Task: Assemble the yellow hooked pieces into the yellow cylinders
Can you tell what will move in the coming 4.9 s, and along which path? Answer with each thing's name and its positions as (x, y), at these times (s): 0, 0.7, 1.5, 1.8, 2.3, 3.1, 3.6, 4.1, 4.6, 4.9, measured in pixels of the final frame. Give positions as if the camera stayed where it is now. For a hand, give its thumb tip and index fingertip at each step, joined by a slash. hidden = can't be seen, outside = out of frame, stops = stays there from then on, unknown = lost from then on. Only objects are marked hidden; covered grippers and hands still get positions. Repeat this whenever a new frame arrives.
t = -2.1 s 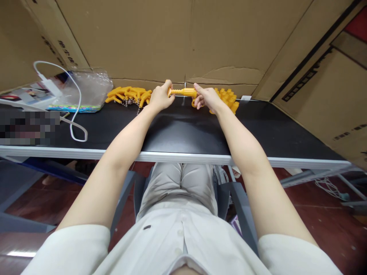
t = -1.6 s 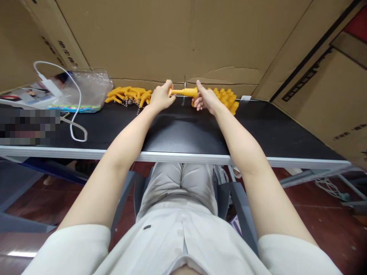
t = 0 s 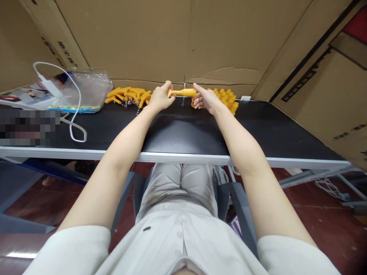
yellow hooked corkscrew piece: (173, 92) (172, 93) (181, 89) (186, 90) (189, 93) stops
yellow cylinder: (189, 92) (189, 93) (191, 91) (188, 99) (188, 101) stops
left hand: (172, 97)/(173, 90) (171, 97)/(172, 90) (169, 101)/(168, 81) (165, 102)/(166, 94) (165, 103)/(167, 98) (166, 104)/(167, 100) (166, 104)/(167, 100) (156, 106)/(153, 99) (151, 106)/(153, 103) (163, 106)/(156, 105)
right hand: (189, 76)/(191, 96) (190, 76)/(190, 96) (186, 92)/(190, 87) (191, 102)/(183, 96) (190, 106)/(185, 99) (191, 104)/(186, 97) (193, 105)/(193, 96) (211, 92)/(213, 96) (210, 93)/(213, 95) (207, 105)/(209, 102)

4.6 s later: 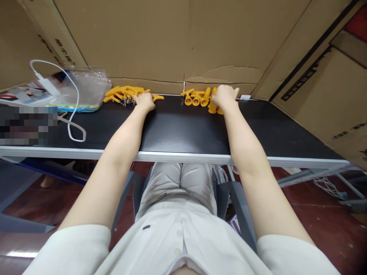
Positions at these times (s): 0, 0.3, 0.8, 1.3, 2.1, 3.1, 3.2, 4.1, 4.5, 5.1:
yellow hooked corkscrew piece: (157, 98) (157, 97) (163, 94) (165, 90) (169, 82) (174, 92) (174, 92) (177, 96) (176, 96) (174, 94)
yellow cylinder: (213, 107) (210, 109) (197, 108) (194, 106) hidden (190, 100) (190, 100) (190, 98) stops
left hand: (151, 105)/(152, 102) (163, 105)/(155, 104) (161, 99)/(156, 99) unknown
right hand: (209, 91)/(213, 94) (207, 104)/(208, 101) (195, 113)/(198, 109) (192, 111)/(195, 106) unknown

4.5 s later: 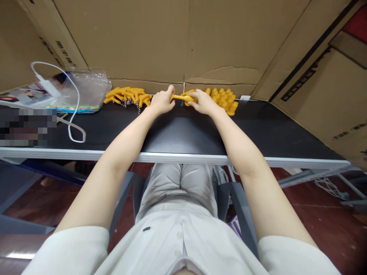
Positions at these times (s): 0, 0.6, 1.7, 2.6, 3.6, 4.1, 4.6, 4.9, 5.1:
left hand: (173, 104)/(174, 91) (170, 104)/(171, 92) (170, 101)/(173, 87) (170, 97)/(171, 86) (174, 98)/(174, 88) stops
right hand: (184, 103)/(184, 99) (186, 104)/(186, 91) (187, 81)/(193, 97) (187, 94)/(191, 90) (193, 75)/(192, 97) (193, 75)/(191, 95) (186, 83)/(191, 93) (188, 80)/(189, 93) (189, 78)/(189, 93)

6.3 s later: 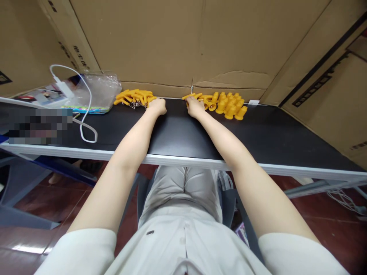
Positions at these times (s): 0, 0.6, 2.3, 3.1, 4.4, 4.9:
yellow hooked corkscrew piece: (153, 99) (160, 104) (175, 104) (175, 104) (176, 102) (179, 102)
yellow cylinder: hidden hidden hidden (214, 104) (203, 99) (197, 101)
left hand: (161, 109)/(163, 105) (159, 110)/(165, 106) (175, 107)/(176, 103) (175, 106)/(176, 103) (170, 105)/(173, 98) (177, 105)/(179, 99)
right hand: (190, 106)/(184, 101) (211, 91)/(209, 94) (210, 96)/(211, 99) (205, 92)/(209, 98) (203, 107)/(205, 97) (198, 107)/(202, 97)

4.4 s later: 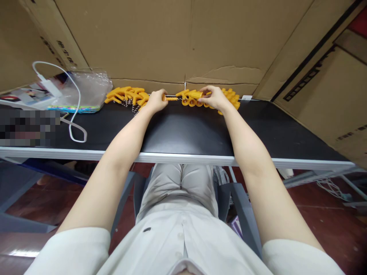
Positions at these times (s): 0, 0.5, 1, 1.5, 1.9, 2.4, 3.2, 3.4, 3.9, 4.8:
yellow hooked corkscrew piece: (169, 99) (172, 99) (174, 97) stops
left hand: (163, 102)/(166, 95) (170, 102)/(172, 96) (172, 100)/(174, 97) (173, 99)/(175, 94) (172, 99)/(174, 94) (174, 99)/(176, 93) (175, 101)/(173, 94) stops
right hand: (197, 103)/(198, 93) (191, 103)/(195, 94) (190, 94)/(195, 94) (194, 77)/(194, 98) (192, 87)/(194, 97) (193, 80)/(194, 99) (189, 88)/(192, 98) (189, 94)/(193, 96) (192, 81)/(193, 98) (192, 80)/(193, 97)

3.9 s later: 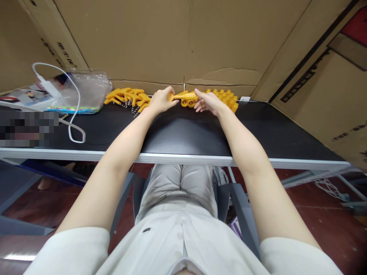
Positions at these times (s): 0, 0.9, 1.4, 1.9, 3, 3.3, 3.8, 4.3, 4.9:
yellow hooked corkscrew piece: (174, 97) (174, 97) (174, 96) (173, 83) (174, 94) stops
yellow cylinder: (190, 96) (191, 96) (191, 95) (184, 84) (178, 101) stops
yellow hooked corkscrew piece: hidden hidden hidden hidden (136, 92) (137, 92) (145, 89) (154, 81) (171, 87)
yellow cylinder: hidden hidden hidden hidden hidden hidden (213, 105) (210, 107) (193, 106)
left hand: (175, 102)/(173, 95) (175, 103)/(174, 95) (175, 103)/(176, 91) (158, 99)/(156, 81) (152, 105)/(147, 94) (151, 107)/(146, 96) (152, 95)/(147, 86) (157, 79)/(146, 72) (172, 85)/(161, 80)
right hand: (191, 83)/(192, 100) (191, 82)/(192, 99) (193, 83)/(192, 97) (177, 85)/(180, 82) (177, 102)/(176, 90) (187, 104)/(184, 94) (212, 100)/(212, 97) (207, 101)/(211, 100) (191, 111)/(195, 111)

